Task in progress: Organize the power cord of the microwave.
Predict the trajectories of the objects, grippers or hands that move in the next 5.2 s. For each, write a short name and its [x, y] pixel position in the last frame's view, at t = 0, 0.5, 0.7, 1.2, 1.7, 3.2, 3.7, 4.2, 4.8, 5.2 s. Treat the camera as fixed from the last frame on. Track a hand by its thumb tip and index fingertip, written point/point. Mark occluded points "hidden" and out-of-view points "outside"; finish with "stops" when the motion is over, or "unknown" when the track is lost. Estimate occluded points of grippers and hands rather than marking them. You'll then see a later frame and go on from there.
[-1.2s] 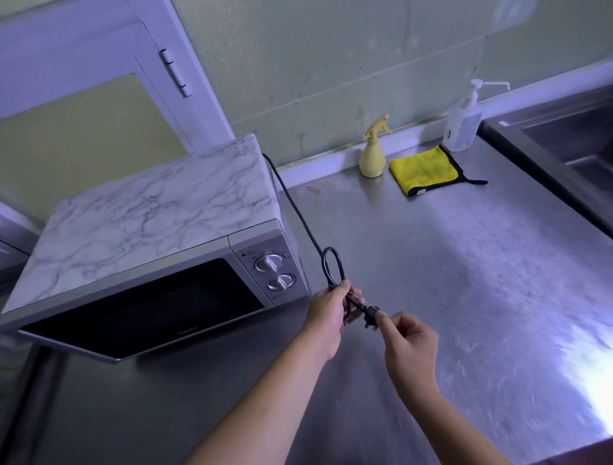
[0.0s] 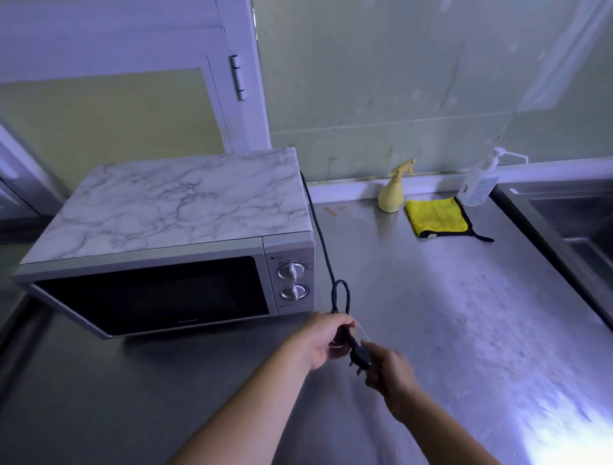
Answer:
black power cord with plug: [339, 316] [332, 309] [332, 306] [330, 315] [332, 318] [336, 309] [343, 309] [334, 312] [354, 310] [322, 310]
yellow rubber band: [360, 331] [355, 304] [350, 304] [335, 309] [335, 317] [339, 317] [342, 327] [334, 309] [355, 309] [334, 304]
left hand: [351, 323]/[356, 325] [348, 305]/[356, 311] [349, 312]/[350, 313] [338, 316]/[345, 314] [336, 322]/[334, 327] [334, 333]/[336, 334] [322, 357]/[323, 360] [320, 314]/[322, 320] [221, 390]/[229, 381] [135, 320]/[116, 319]
right hand: [361, 348]/[373, 359] [381, 301]/[385, 297] [386, 305]/[360, 306] [338, 348]/[332, 356] [334, 326]/[312, 348] [317, 306]/[302, 315] [327, 312]/[326, 324] [327, 328]/[339, 341] [355, 323]/[353, 333] [329, 290]/[339, 295]

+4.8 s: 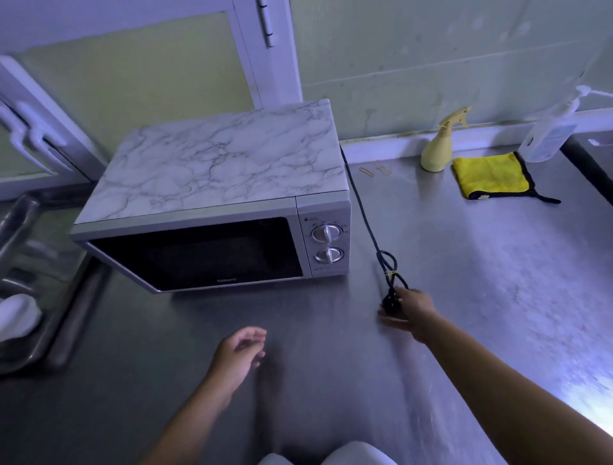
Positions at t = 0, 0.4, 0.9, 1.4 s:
black power cord with plug: [391, 275] [356, 275] stops
yellow rubber band: [391, 274] [368, 269] stops
marble-topped microwave: [220, 201] [220, 201] [211, 203] [202, 184]
left hand: [258, 345]/[266, 338] [176, 278]/[161, 277] [118, 220]/[85, 225] [121, 191]/[91, 208]
right hand: [391, 289]/[389, 298] [364, 254]/[374, 259] [303, 199]/[318, 189] [304, 183]/[310, 179]

